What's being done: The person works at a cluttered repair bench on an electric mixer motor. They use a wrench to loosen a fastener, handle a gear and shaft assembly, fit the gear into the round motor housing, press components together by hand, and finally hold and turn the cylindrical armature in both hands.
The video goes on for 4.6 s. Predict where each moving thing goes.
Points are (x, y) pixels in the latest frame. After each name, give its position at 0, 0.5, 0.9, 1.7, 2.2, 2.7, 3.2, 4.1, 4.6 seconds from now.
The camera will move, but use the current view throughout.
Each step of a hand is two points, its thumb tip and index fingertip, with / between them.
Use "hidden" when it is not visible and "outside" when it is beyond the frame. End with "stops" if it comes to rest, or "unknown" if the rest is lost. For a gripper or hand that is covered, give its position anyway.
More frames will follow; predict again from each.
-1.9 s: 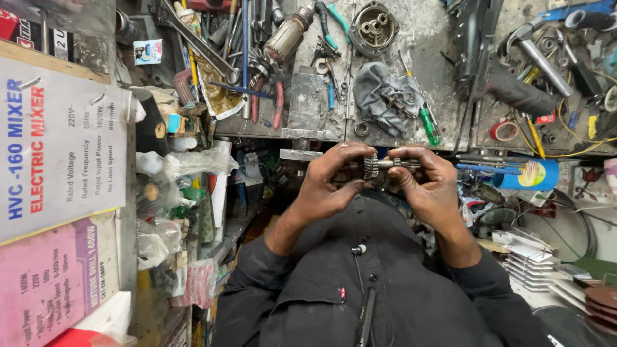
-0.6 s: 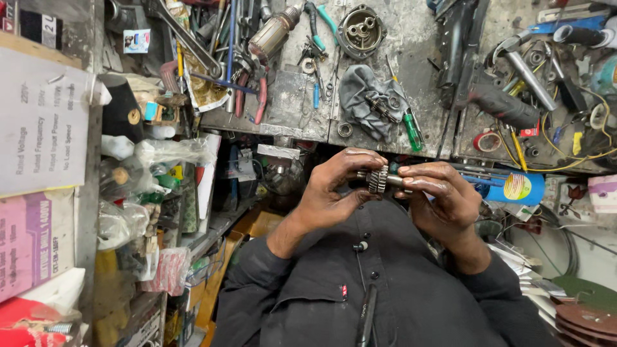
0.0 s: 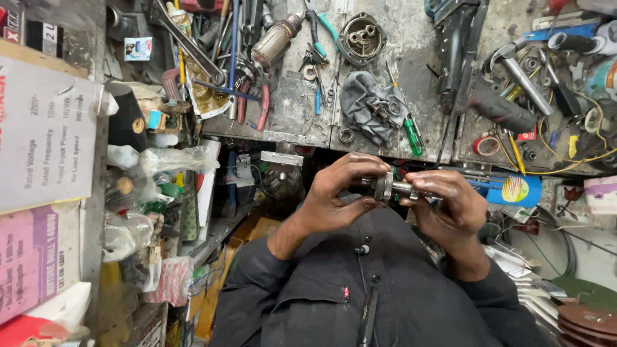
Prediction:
steel gear shaft: (396, 188) (396, 174) (401, 175) (402, 181) (397, 186) (390, 184) (372, 176) (366, 164) (364, 165)
left hand: (381, 206)/(381, 170) (375, 188)/(381, 157) (383, 189)/(387, 157) (384, 192)/(389, 165) (383, 199)/(388, 169) (380, 194)/(379, 167) (367, 187)/(363, 164) (367, 179)/(358, 155) (367, 178)/(358, 155)
right hand: (402, 195)/(417, 180) (403, 179)/(412, 166) (411, 179)/(414, 169) (403, 191)/(417, 179) (397, 195)/(407, 179) (398, 190)/(400, 178) (392, 115)/(384, 106) (395, 115)/(402, 107) (411, 120)/(412, 112)

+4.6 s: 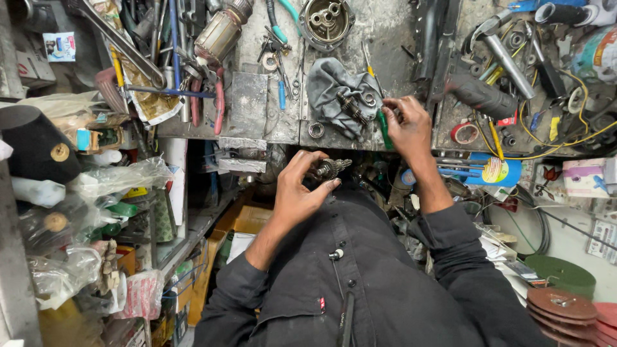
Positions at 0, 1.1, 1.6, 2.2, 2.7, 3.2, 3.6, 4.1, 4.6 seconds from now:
steel gear shaft: (331, 168) (337, 166) (334, 174) (344, 171) (343, 176) (343, 165) (367, 164) (418, 163) (436, 164)
thin metal rod: hidden hidden (386, 81) (396, 105) stops
left hand: (335, 182)/(324, 157) (347, 177)/(332, 151) (344, 183)/(328, 158) (348, 184)/(337, 156) (352, 186)/(339, 160) (352, 183)/(341, 151) (371, 183)/(367, 151) (358, 107)/(330, 69) (316, 86)/(318, 83)
right hand: (385, 110)/(385, 101) (381, 108)/(381, 106) (377, 98)/(383, 93) (356, 175)/(362, 169) (358, 185)/(363, 175) (364, 173)/(368, 154) (361, 174)/(372, 150) (408, 167)/(418, 155) (426, 169)/(440, 157)

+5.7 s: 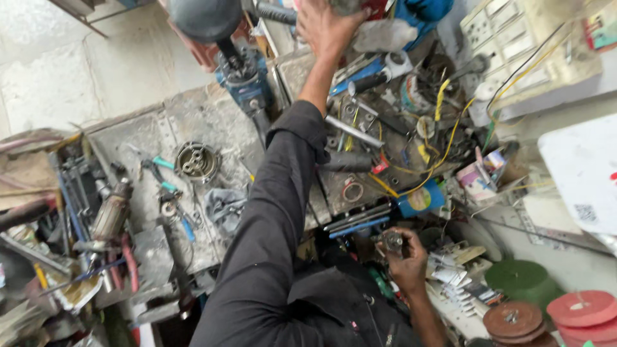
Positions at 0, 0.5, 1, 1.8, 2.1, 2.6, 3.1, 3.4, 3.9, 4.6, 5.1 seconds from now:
steel gear shaft: (391, 241) (405, 243) (411, 229) (295, 209) (258, 197) (256, 205) (243, 221) (229, 251) (253, 246) (228, 273) (242, 257)
round metal gear housing with side handle: (345, 5) (339, 1) (380, 72) (271, 252) (245, 242) (233, 246) (227, 258) (214, 275) (229, 272) (240, 270) (238, 271)
left hand: (370, 0)/outside (363, 1)/outside (388, 114)/(344, 35) (277, 290)/(253, 218) (252, 276)/(227, 212) (234, 276)/(228, 215) (235, 292)/(195, 242) (244, 296)/(176, 256) (248, 295)/(201, 247) (257, 291)/(215, 240) (254, 289)/(212, 238)
right hand: (384, 245)/(391, 232) (394, 245)/(403, 234) (406, 229)/(415, 220) (298, 227)/(301, 188) (252, 207)/(259, 177) (248, 213)/(258, 190) (230, 228)/(241, 208) (220, 254)/(227, 239) (247, 255)/(245, 226) (243, 288)/(214, 267) (261, 265)/(229, 250)

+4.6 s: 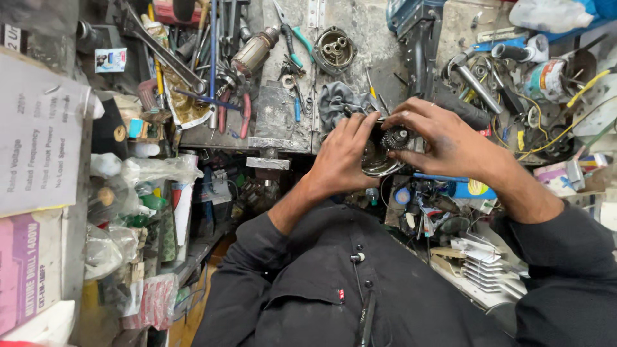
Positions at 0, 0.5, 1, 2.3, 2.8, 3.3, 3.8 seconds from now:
steel gear shaft: (395, 138) (388, 138) (386, 138) (385, 137) stops

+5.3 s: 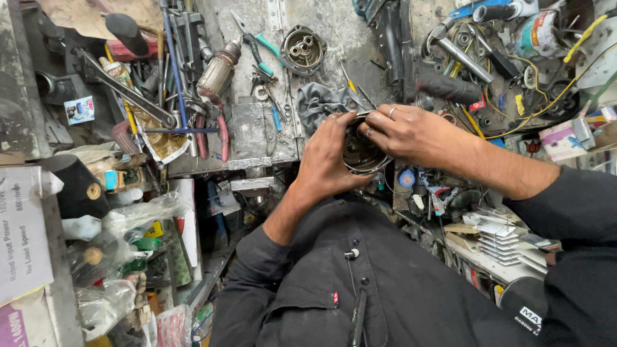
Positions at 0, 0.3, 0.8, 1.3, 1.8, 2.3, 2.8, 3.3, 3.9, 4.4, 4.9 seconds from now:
right hand: (388, 143)/(365, 122) (387, 145)/(365, 122) (394, 148)/(366, 122) (386, 140)/(369, 123) (389, 142)/(361, 121) (387, 144)/(361, 118) (386, 141)/(368, 131) (388, 138)/(367, 129) (393, 138)/(371, 122) (393, 139)/(377, 124) (384, 138)/(370, 122)

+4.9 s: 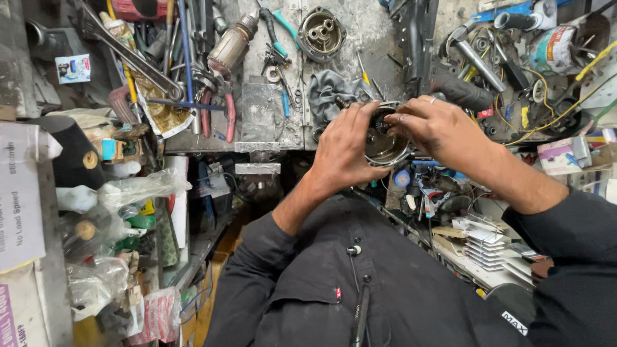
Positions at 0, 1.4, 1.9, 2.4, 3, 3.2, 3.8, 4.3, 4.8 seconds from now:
steel gear shaft: (383, 123) (386, 124) (385, 122) (376, 124) (380, 124) (378, 124) (381, 123) (367, 123) (353, 124)
round metal gear housing with side handle: (386, 138) (383, 134) (380, 134) (382, 138) (377, 139) (375, 135) (378, 136) (346, 147) (355, 138)
left hand: (389, 163)/(374, 99) (386, 166)/(374, 125) (385, 164)/(370, 109) (386, 164)/(371, 107) (383, 164)/(368, 102) (380, 163)/(363, 100) (406, 171)/(375, 99) (395, 167)/(384, 109) (393, 180)/(332, 101)

